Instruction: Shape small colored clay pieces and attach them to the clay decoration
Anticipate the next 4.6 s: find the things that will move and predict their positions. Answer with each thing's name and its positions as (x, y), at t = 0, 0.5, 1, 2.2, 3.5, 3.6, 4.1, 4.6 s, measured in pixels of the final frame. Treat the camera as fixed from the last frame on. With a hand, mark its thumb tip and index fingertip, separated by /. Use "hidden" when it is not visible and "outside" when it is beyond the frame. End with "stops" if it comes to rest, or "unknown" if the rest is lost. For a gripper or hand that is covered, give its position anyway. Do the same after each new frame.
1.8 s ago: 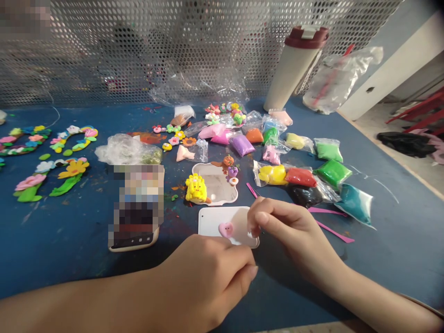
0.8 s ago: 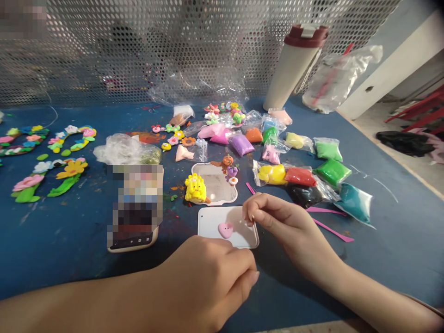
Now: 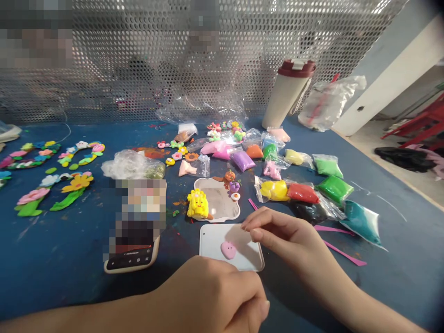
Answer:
left hand: (252, 303)/(250, 324) outside (254, 331)/outside (248, 332)/outside outside outside (234, 287)/(237, 302) (235, 230)/(242, 224)
right hand: (247, 229)/(247, 236) (251, 229)/(252, 248) (247, 222)/(251, 231) (238, 232)/(245, 245) (242, 234)/(246, 242) (246, 229)/(250, 242) (252, 217)/(251, 240) (258, 227)/(241, 235)

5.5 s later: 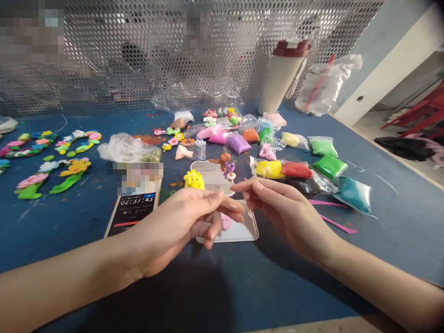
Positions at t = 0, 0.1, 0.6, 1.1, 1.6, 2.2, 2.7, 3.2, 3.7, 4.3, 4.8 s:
left hand: (232, 193)/(244, 220) (232, 187)/(246, 210) (230, 185)/(229, 221) (238, 192)/(228, 223) (241, 203)/(234, 221) (237, 202)/(244, 227) (224, 204)/(241, 202) (226, 213)/(237, 235) (227, 190)/(235, 184) (218, 177)/(207, 201) (235, 202)/(234, 210)
right hand: (251, 183)/(232, 190) (251, 183)/(234, 191) (249, 183)/(236, 195) (246, 185)/(235, 198) (243, 196)/(232, 202) (248, 210)/(237, 213) (248, 188)/(246, 196) (243, 181)/(249, 204) (242, 190)/(226, 198) (247, 185)/(233, 190) (244, 190)/(239, 193)

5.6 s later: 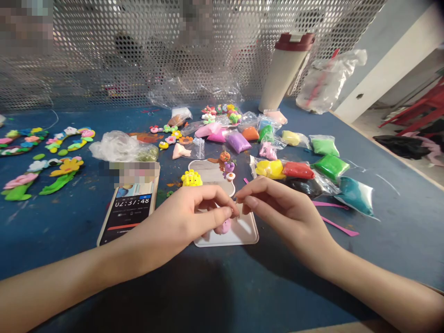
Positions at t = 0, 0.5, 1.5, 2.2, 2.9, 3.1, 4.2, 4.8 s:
long thin metal wire: hidden hidden hidden hidden hidden hidden (302, 259) (293, 246)
left hand: (235, 211)/(236, 220) (219, 191)/(222, 217) (241, 211)/(246, 230) (212, 238)/(220, 245) (209, 247)/(217, 255) (208, 247)/(218, 253) (211, 237)/(212, 254) (211, 236)/(211, 254)
right hand: (246, 199)/(239, 204) (240, 207)/(235, 209) (252, 188)/(253, 208) (236, 205)/(240, 212) (238, 215)/(231, 216) (246, 198)/(239, 198) (269, 198)/(271, 202) (262, 212)/(260, 213)

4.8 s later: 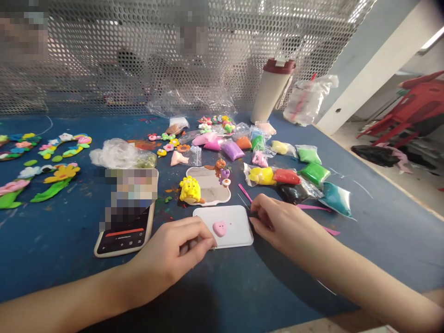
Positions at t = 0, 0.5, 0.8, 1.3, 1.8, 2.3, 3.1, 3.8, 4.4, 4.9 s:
long thin metal wire: (284, 246) (254, 214) (242, 200) (253, 205) (269, 211) (291, 219) (289, 226) (284, 241) stops
right hand: (257, 215)/(254, 217) (256, 207)/(255, 211) (260, 211)/(253, 211) (267, 182)/(266, 182) (264, 176)/(265, 194) (241, 216)/(250, 221) (241, 218)/(247, 225) (236, 235)/(237, 234) (233, 233)/(239, 233) (236, 236)/(238, 233)

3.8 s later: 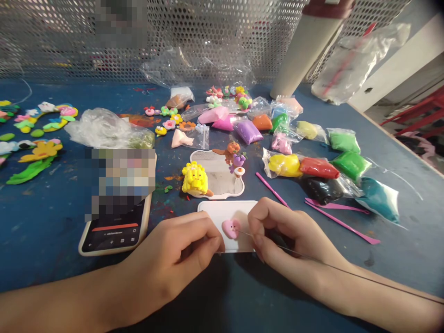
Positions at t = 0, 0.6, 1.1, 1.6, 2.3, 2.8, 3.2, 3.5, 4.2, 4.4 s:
long thin metal wire: (333, 267) (332, 267) (332, 268) (331, 267) (330, 268) (330, 268) (330, 270) (330, 270) (372, 224) (376, 233)
left hand: (217, 240)/(216, 263) (218, 238)/(217, 263) (218, 240)/(219, 262) (219, 238)/(218, 262) (218, 238)/(217, 262) (217, 239)/(216, 262) (217, 240)/(218, 262) (217, 240)/(218, 260) (217, 238)/(221, 259) (219, 247)/(225, 262)
right hand: (252, 242)/(258, 246) (250, 240)/(260, 245) (252, 243)/(259, 245) (250, 241)/(259, 244) (250, 238)/(257, 246) (249, 238)/(256, 244) (253, 241)/(259, 246) (251, 239)/(257, 245) (310, 186)/(313, 194) (302, 178)/(298, 185)

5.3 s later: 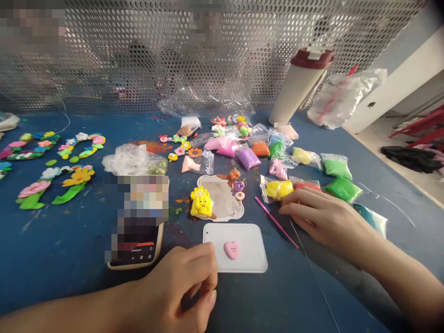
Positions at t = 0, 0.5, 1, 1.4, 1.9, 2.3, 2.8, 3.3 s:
left hand: (203, 290)/(201, 300) (215, 282)/(227, 285) (210, 265)/(212, 278) (211, 266)/(222, 273) (213, 275)/(220, 285) (214, 271)/(221, 281) (218, 282)/(234, 289) (215, 275)/(225, 287)
right hand: (291, 209)/(281, 216) (287, 211)/(272, 217) (293, 212)/(278, 217) (291, 211)/(278, 215) (315, 194)/(300, 193) (343, 184)/(333, 173) (285, 169)/(284, 162) (290, 160)/(294, 155)

